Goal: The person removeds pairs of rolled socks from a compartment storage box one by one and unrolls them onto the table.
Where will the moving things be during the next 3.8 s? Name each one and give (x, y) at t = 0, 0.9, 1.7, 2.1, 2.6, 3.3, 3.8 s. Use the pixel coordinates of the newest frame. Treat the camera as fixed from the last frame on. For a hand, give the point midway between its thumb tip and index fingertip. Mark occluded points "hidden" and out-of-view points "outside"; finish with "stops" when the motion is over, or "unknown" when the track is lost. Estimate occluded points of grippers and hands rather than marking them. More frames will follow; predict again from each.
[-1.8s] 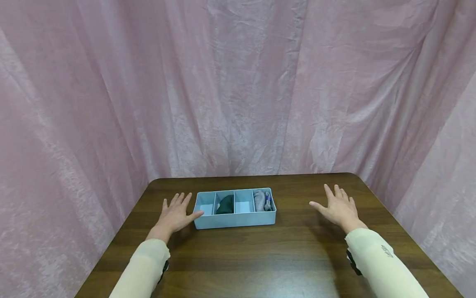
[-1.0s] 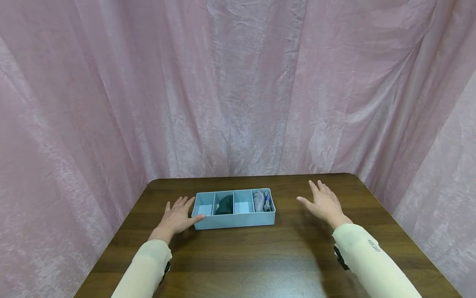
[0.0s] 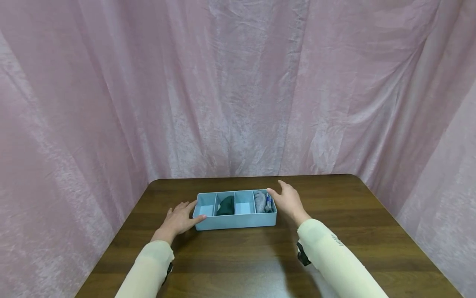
gray sock with blue toe stripe: (262, 202) (261, 197) (259, 197) (259, 196) (258, 195) (256, 185) (248, 183)
right hand: (271, 184) (259, 195) (261, 203) (260, 204) (259, 203) (257, 184) (250, 182)

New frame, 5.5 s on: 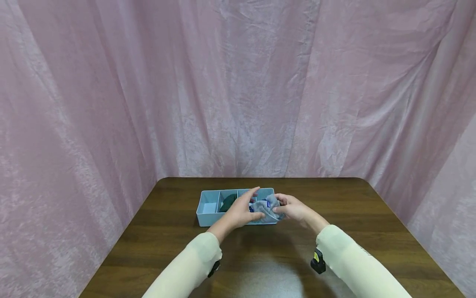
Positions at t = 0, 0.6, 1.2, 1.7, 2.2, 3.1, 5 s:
gray sock with blue toe stripe: (266, 208) (277, 224) (277, 242) (278, 244) (279, 252) (278, 252) (281, 257)
left hand: (261, 200) (273, 227) (273, 242) (271, 245) (267, 255) (267, 255) unknown
right hand: (267, 204) (276, 227) (277, 241) (280, 233) stops

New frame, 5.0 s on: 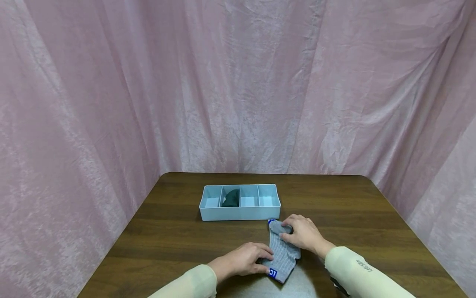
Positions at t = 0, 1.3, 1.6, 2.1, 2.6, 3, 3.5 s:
gray sock with blue toe stripe: (282, 252) (282, 249) (283, 247) (284, 245) (286, 247) (297, 247) (302, 246)
right hand: (280, 229) (277, 221) (279, 217) (286, 214) (284, 221) (289, 221) (292, 220)

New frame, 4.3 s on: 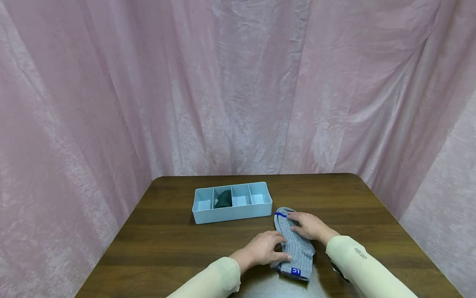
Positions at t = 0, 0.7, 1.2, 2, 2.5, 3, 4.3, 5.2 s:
gray sock with blue toe stripe: (295, 244) (301, 240) (301, 239) (302, 237) stops
left hand: (286, 249) (281, 249) (274, 238) (282, 247) (276, 239) (272, 232) (282, 221) (288, 230)
right hand: (287, 221) (308, 226) (315, 231) (315, 228) (320, 234) (324, 242) (317, 245) (313, 250)

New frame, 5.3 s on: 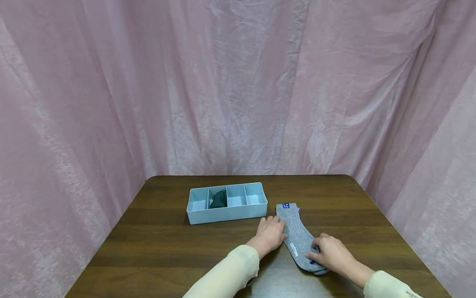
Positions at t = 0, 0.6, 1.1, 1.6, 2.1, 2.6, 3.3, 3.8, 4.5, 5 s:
gray sock with blue toe stripe: (297, 237) (297, 238) (297, 239) (297, 239) (298, 239) (297, 238) (294, 239) (285, 237) (284, 239) (291, 239)
gray sock with blue toe stripe: hidden hidden hidden hidden hidden hidden (320, 259) (320, 259) (313, 245) (320, 245)
left hand: (283, 231) (284, 227) (282, 225) (275, 223) (275, 227) (275, 227) (269, 229) (260, 230) (267, 229) (281, 239)
right hand: (306, 253) (304, 251) (305, 230) stops

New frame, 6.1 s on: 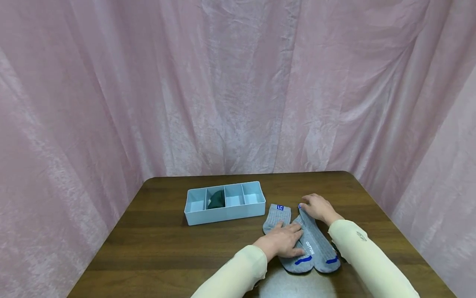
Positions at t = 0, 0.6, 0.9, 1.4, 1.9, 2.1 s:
gray sock with blue toe stripe: (283, 228) (281, 225) (280, 224) (280, 224) (289, 237) (291, 237)
left hand: (300, 241) (301, 244) (302, 244) (301, 244) (289, 242) (291, 241)
right hand: (299, 203) (299, 201) (296, 197) (296, 217) (304, 228) (306, 227)

